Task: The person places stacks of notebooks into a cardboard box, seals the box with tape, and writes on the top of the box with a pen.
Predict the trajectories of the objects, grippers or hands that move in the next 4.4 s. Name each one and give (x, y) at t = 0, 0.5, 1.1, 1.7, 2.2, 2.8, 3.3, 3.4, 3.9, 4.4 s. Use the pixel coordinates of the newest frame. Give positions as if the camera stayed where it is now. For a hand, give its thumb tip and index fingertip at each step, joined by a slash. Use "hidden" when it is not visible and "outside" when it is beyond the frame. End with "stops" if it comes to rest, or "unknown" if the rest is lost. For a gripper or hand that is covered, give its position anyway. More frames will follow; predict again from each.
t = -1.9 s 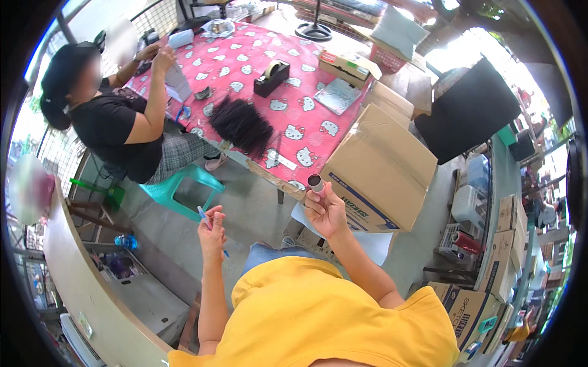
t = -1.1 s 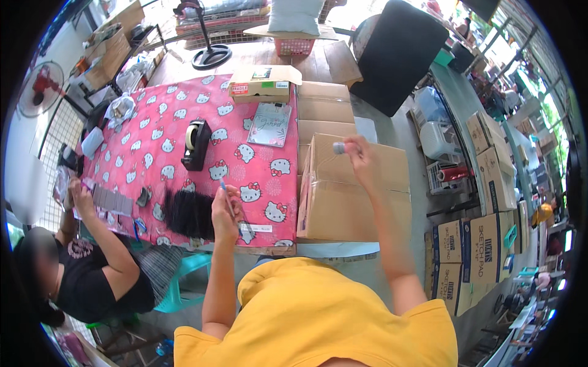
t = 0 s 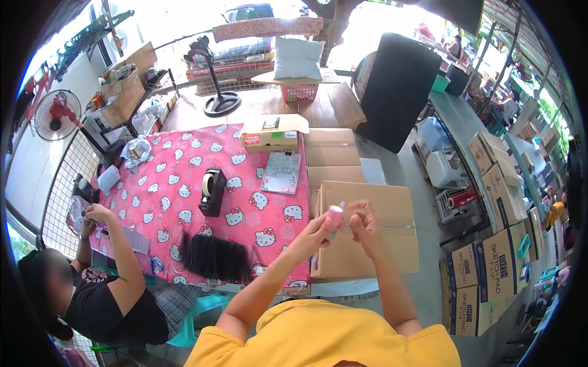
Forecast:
blue and white pen: (332, 227) (326, 237) (347, 227) (358, 173) (351, 169) (348, 170) (353, 169) (350, 170) (357, 167) (359, 162)
small pink cylindrical stamp: (334, 219) (319, 227) (257, 228) (308, 243) (311, 245) (310, 246) (311, 245) (310, 245) (388, 255) hidden
left hand: (332, 220)/(343, 226) (303, 228)/(330, 229) (254, 235)/(263, 219) (328, 250)/(324, 234) (336, 258)/(328, 237) (334, 256)/(328, 236) (335, 256)/(328, 237) (334, 256)/(327, 237) (394, 296)/(403, 277) outside/(461, 362)
right hand: (340, 227)/(342, 214) (323, 257)/(320, 220) (334, 235)/(326, 229) (338, 167)/(340, 174) (334, 169)/(343, 176) (335, 171)/(341, 176) (336, 169)/(344, 176) (335, 168)/(343, 176) (339, 164)/(348, 172) (337, 162)/(348, 170)

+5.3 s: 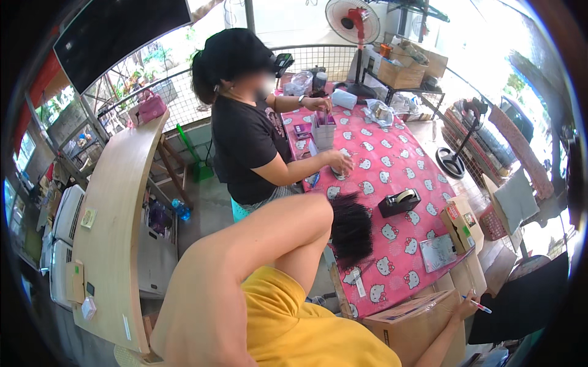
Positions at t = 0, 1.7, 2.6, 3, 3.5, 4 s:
left hand: outside (453, 283)/(493, 197) (482, 254)/(495, 232) (491, 257)/(501, 240) (483, 262)/(492, 248) (417, 270)/(421, 262)

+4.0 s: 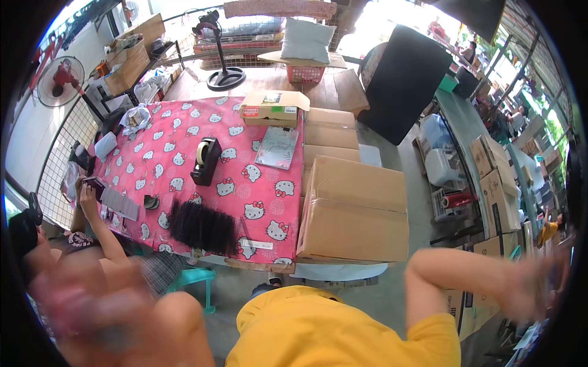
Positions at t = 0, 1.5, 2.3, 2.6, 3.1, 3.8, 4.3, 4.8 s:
small pink cylindrical stamp: (78, 307) (288, 217) stops
left hand: (209, 249)/(204, 239) (320, 228)/(300, 204) stops
right hand: (543, 286)/(552, 241) (320, 141)/(329, 149) (324, 145)/(333, 152) (326, 142)/(334, 150) (327, 147)/(334, 153) stops

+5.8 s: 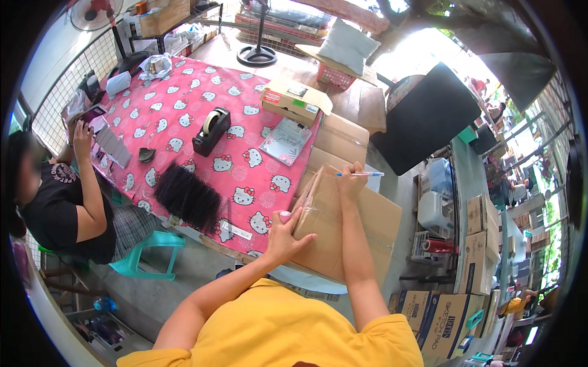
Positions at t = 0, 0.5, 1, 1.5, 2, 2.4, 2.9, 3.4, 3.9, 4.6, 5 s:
blue and white pen: (361, 174) (361, 174) (378, 178) (380, 179) (378, 178) stops
right hand: (348, 167)/(353, 176) (349, 167)/(354, 176) (370, 157)/(363, 162) (371, 156)/(363, 162) (371, 156)/(363, 162) (370, 157)/(363, 162) (369, 156)/(362, 162) stops

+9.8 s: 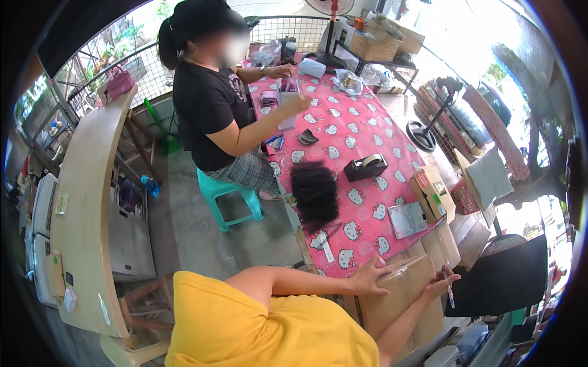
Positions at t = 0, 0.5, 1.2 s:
blue and white pen: (448, 288) (450, 285) (402, 341)
small pink cylindrical stamp: (380, 262) (381, 264) (315, 265)
left hand: (386, 294)/(391, 270) (387, 290)/(394, 272) (315, 268)/(319, 262)
right hand: (461, 277)/(446, 267) (460, 273)/(459, 264) (407, 335)/(401, 317)

